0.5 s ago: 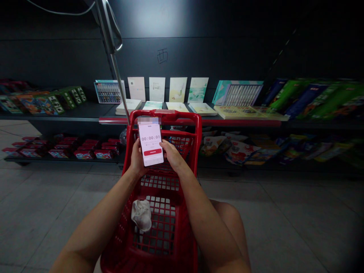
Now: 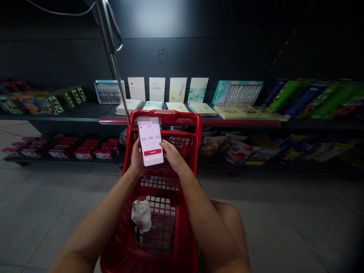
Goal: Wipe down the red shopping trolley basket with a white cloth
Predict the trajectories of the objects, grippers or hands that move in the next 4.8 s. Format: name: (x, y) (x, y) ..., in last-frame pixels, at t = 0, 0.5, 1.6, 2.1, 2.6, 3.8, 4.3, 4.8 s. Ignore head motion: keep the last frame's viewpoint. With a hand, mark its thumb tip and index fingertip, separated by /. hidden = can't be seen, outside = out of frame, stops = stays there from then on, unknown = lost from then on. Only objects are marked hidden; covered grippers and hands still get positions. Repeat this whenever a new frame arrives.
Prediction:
smartphone: (151, 144) (148, 141) (86, 118) (85, 114) stops
white cloth: (142, 215) (142, 215) (142, 215) (142, 215) (142, 215) (169, 185) (160, 173) (165, 178)
left hand: (141, 139)/(155, 138) (136, 137)/(149, 134) (79, 118)/(89, 116) unknown

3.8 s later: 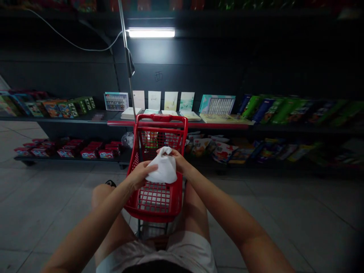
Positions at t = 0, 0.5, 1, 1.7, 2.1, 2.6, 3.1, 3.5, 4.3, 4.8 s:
white cloth: (162, 167) (156, 158) (160, 163) (158, 165) (171, 163) (156, 177) (159, 166) (184, 151) (168, 171) (163, 161)
red shopping trolley: (157, 168) (157, 168) (157, 168) (157, 168) (157, 168) (157, 168) (157, 168) (157, 168) (151, 165) (141, 166)
left hand: (158, 165)/(160, 164) (150, 154)/(151, 153) (152, 157)/(153, 158) (155, 163)/(151, 163) (157, 178)/(162, 162) (153, 159)/(152, 158) (156, 162)/(157, 160) (171, 195)/(170, 185) (166, 215)/(159, 216) (142, 216)/(135, 218)
right hand: (161, 153)/(160, 152) (162, 155)/(163, 155) (165, 147)/(163, 151) (159, 151)/(160, 149) (170, 132)/(168, 134) (159, 162)/(156, 159) unknown

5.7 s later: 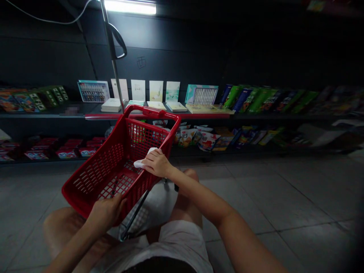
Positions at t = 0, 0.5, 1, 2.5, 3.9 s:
white cloth: (146, 158) (156, 149) (170, 141) (161, 158) (143, 181)
red shopping trolley: (121, 165) (129, 161) (134, 158) (136, 157) (138, 159)
left hand: (123, 200)/(120, 202) (111, 191)/(108, 193) (122, 179)/(117, 180) (128, 176)/(124, 179) (116, 164)/(123, 180)
right hand: (144, 166)/(143, 163) (157, 154)/(153, 148) (167, 149)/(165, 142) (162, 164)/(159, 158) (143, 188)/(138, 188)

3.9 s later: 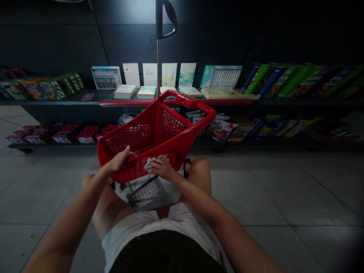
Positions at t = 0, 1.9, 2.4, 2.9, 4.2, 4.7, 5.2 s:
white cloth: (154, 165) (168, 169) (174, 152) (177, 138) (175, 144) (177, 148) (179, 152)
red shopping trolley: (150, 142) (147, 142) (146, 141) (142, 143) (136, 141) stops
left hand: (129, 146)/(136, 161) (142, 158)/(137, 163) (159, 146)/(154, 153) (156, 147)/(151, 153) (174, 132)/(167, 138) stops
right hand: (153, 170)/(148, 170) (183, 170)/(186, 164) (176, 156)/(174, 149) (178, 145)/(171, 139) (176, 148)/(176, 141) unknown

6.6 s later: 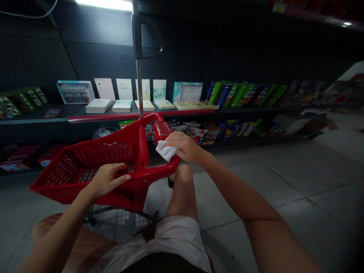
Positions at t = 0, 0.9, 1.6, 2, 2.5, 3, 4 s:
white cloth: (166, 149) (166, 133) (142, 147) (143, 147) (161, 117) (169, 125) (131, 182)
red shopping trolley: hidden (115, 159) (120, 155) (119, 156) (120, 155) (123, 152) (133, 153)
right hand: (175, 148)/(164, 149) (171, 134)/(162, 133) (142, 151)/(145, 151) (153, 151)/(148, 150) (164, 118)/(159, 121) (173, 130)/(166, 126) (135, 186)/(133, 176)

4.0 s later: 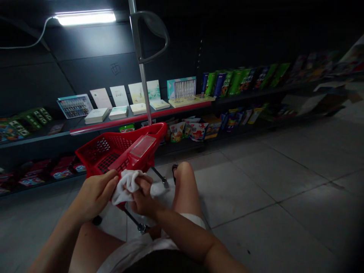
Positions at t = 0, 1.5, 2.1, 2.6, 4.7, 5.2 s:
white cloth: (127, 186) (147, 152) (124, 123) (121, 145) hidden hidden
red shopping trolley: (121, 158) (101, 173) (84, 175) (83, 176) (105, 172) (106, 172)
left hand: (118, 179)/(114, 189) (52, 219)/(62, 205) (140, 171)/(130, 173) (127, 186)/(118, 189) (136, 176)/(123, 183) (126, 194)/(113, 202)
right hand: (132, 188)/(129, 179) (155, 152)/(142, 155) (125, 120)/(122, 116) (122, 134)/(118, 128) unknown

